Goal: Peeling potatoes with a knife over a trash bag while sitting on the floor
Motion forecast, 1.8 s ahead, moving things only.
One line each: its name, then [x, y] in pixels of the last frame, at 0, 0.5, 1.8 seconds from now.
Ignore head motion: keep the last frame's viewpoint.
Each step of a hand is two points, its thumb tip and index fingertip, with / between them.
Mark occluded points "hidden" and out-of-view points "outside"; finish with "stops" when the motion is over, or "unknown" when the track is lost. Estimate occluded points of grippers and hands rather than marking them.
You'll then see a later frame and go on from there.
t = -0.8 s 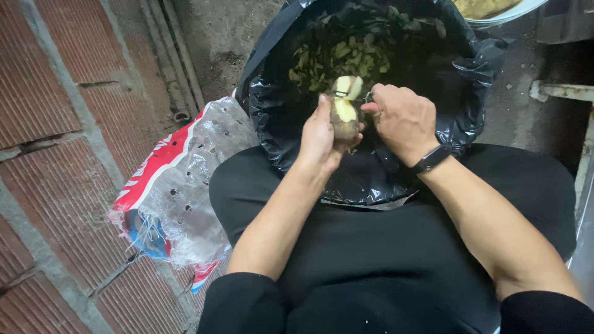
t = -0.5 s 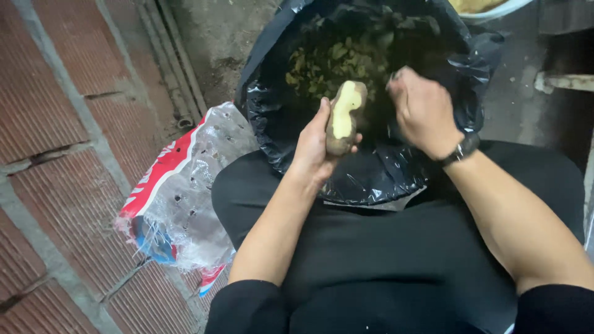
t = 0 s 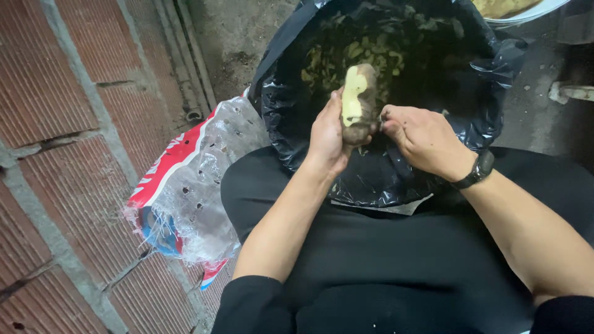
partly peeled potato: [358, 103] [361, 111] [371, 124]
small metal peeling knife: [380, 121] [379, 103] [404, 76]
left hand: [333, 90]/[351, 89] [339, 99]/[355, 100] [359, 108]/[366, 91]
right hand: [385, 125]/[380, 115] [377, 116]/[391, 103] [409, 90]/[419, 99]

